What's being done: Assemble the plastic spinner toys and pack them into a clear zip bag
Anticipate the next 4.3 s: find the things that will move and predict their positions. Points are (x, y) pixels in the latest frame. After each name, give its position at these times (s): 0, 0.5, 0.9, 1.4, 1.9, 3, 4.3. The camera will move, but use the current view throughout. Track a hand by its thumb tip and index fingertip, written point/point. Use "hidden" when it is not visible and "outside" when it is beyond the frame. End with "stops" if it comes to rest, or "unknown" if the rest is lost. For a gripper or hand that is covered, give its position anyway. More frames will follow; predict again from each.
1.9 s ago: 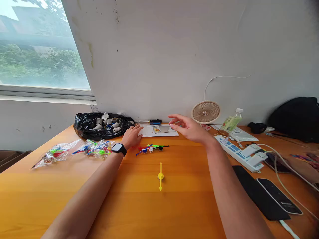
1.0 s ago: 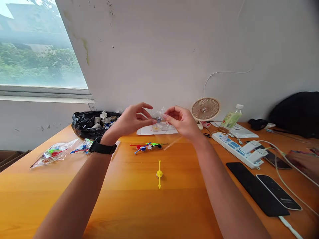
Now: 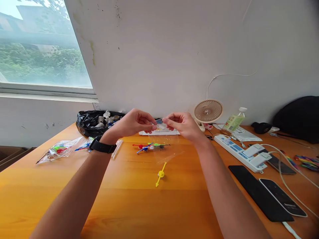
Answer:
clear zip bag: (160, 137) (155, 119) (157, 117) (158, 122) (152, 131) (163, 140) (158, 144)
left hand: (159, 129)/(158, 127) (142, 119)/(141, 112) (141, 121)/(143, 112) (142, 117)/(144, 112) (155, 146)/(162, 120) (161, 145)/(166, 146) (149, 157)/(165, 137)
right hand: (163, 120)/(166, 124) (172, 122)/(171, 113) (174, 119)/(175, 108) (165, 126)/(161, 120) (165, 130)/(159, 131) (165, 167)/(148, 150) (177, 149)/(161, 149)

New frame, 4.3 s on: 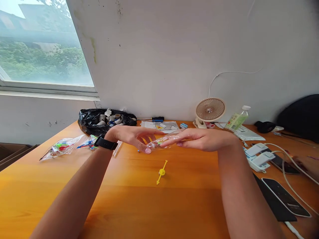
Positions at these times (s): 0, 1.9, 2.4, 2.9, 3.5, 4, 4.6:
clear zip bag: (159, 142) (155, 213) (163, 212) (164, 125) (155, 124) (164, 126) (168, 126)
yellow arrow spinner: (162, 172) hidden hidden (162, 173) (177, 120) (176, 120) (172, 128)
left hand: (150, 155)/(166, 135) (143, 229)/outside (151, 223)/(236, 230) (154, 150)/(173, 120) (151, 137)/(157, 120) (160, 138)/(163, 117) (169, 136)/(165, 116)

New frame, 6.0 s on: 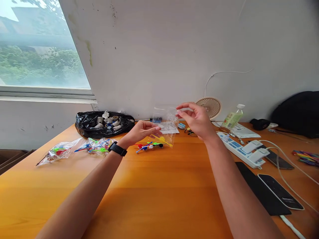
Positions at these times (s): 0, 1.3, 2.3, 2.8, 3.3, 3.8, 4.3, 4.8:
clear zip bag: (164, 126) (153, 125) (163, 132) (145, 110) (149, 125) (153, 134) (164, 136) (147, 112)
yellow arrow spinner: (161, 140) hidden hidden (155, 127) hidden hidden hidden hidden
black arrow spinner: (160, 145) (174, 109) (168, 134) (143, 122) (148, 129) (151, 136) (160, 142) (149, 124)
green arrow spinner: (155, 143) (155, 143) (155, 143) (155, 143) (162, 137) (177, 110) (171, 132) (151, 119)
left hand: (161, 128)/(161, 132) (157, 140)/(156, 128) (169, 148)/(169, 134) (153, 119)/(152, 114) (158, 130)/(157, 129) (161, 142)/(159, 138) (169, 148)/(168, 141) (158, 126)/(159, 121)
right hand: (177, 110)/(177, 109) (185, 106)/(182, 106) (172, 119)/(166, 119) (172, 119)/(169, 121) (165, 139)/(168, 142) (184, 107)/(183, 109) (173, 122)/(172, 129) (182, 106)/(177, 111)

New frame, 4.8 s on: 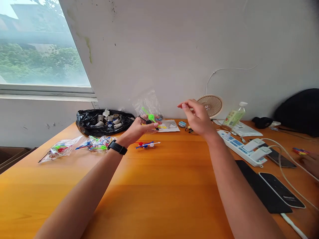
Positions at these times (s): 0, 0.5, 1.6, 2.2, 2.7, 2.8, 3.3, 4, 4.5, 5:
clear zip bag: (148, 110) (153, 119) (151, 128) (160, 131) (144, 116) (142, 114) (146, 122) (160, 134) (160, 133) (135, 115)
yellow arrow spinner: hidden hidden (153, 140) (160, 144) hidden hidden hidden (160, 147) (160, 146) hidden
black arrow spinner: (149, 122) (149, 132) (148, 137) (155, 142) (145, 130) (143, 127) (146, 133) (156, 143) (156, 143) (136, 126)
green arrow spinner: (151, 117) (152, 131) (150, 137) (158, 141) (146, 128) (145, 126) (148, 132) (158, 142) (158, 142) (138, 125)
blue arrow spinner: (145, 146) (145, 146) (173, 116) (164, 133) (137, 121) (134, 118) (140, 123) (152, 132) (151, 131) (129, 116)
white arrow spinner: (152, 144) (152, 144) (152, 144) (152, 144) (152, 144) (152, 144) (163, 146) (169, 120) (157, 131) hidden
left hand: (159, 124)/(160, 119) (160, 126)/(158, 125) (159, 132)/(156, 129) (168, 140)/(165, 133) (151, 120)/(150, 117) (150, 120)/(148, 116) (155, 126)/(152, 123) (168, 138)/(164, 134) (168, 138)/(164, 132) (145, 115)/(142, 114)
right hand: (183, 105)/(177, 109) (150, 145)/(148, 144) (179, 116)/(179, 117) (171, 119)/(162, 119) (173, 128)/(172, 130) (167, 142)/(166, 142) (159, 142)/(163, 144) (173, 116)/(174, 118) (171, 116)/(172, 119) (156, 132)/(153, 134)

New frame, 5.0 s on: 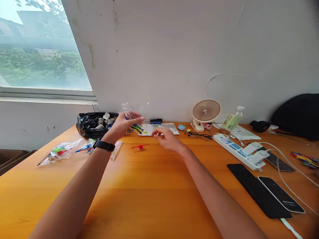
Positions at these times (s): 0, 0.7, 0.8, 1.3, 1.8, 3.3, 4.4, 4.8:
clear zip bag: (136, 118) (139, 123) (141, 125) (156, 134) (156, 134) (160, 159) (161, 169) (158, 174)
yellow arrow spinner: hidden hidden hidden hidden hidden (160, 172) (162, 182) (158, 188)
black arrow spinner: (137, 129) (137, 134) (140, 135) (151, 144) (152, 144) (159, 168) (159, 177) (156, 181)
green arrow spinner: (139, 127) (139, 132) (142, 134) (153, 142) (154, 143) (163, 169) (163, 178) (160, 182)
blue arrow spinner: (130, 119) (132, 122) (134, 124) hidden hidden (160, 164) (162, 174) (158, 177)
white arrow spinner: hidden hidden hidden hidden hidden (161, 160) (162, 173) (163, 178)
red arrow spinner: (141, 147) (159, 129) (162, 121) (167, 121) (165, 122) (161, 159) (161, 169) (157, 171)
left hand: (145, 118)/(142, 117) (146, 123)/(143, 123) (149, 126)/(145, 125) (164, 139)/(159, 134) (164, 139)/(160, 133) (157, 172)/(160, 165) (162, 163)/(160, 161) (157, 159)/(156, 156)
right hand: (156, 135)/(153, 137) (162, 128)/(160, 130) (167, 121)/(164, 121) (171, 116)/(166, 113) (169, 117)/(166, 118) (170, 145)/(170, 147) (167, 149)/(167, 152) (164, 153)/(165, 156)

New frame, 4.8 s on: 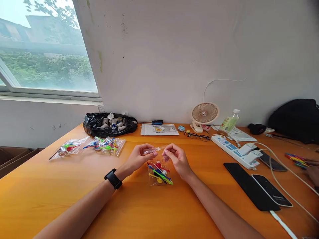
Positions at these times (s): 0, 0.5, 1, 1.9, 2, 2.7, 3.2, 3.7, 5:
left hand: (159, 155)/(157, 153) (154, 153)/(155, 151) (156, 151)/(154, 147) (154, 153)/(152, 154) (154, 153)/(152, 154) (154, 153)/(152, 154) (152, 154)/(152, 153) (149, 150)/(151, 151) (152, 152)/(151, 152)

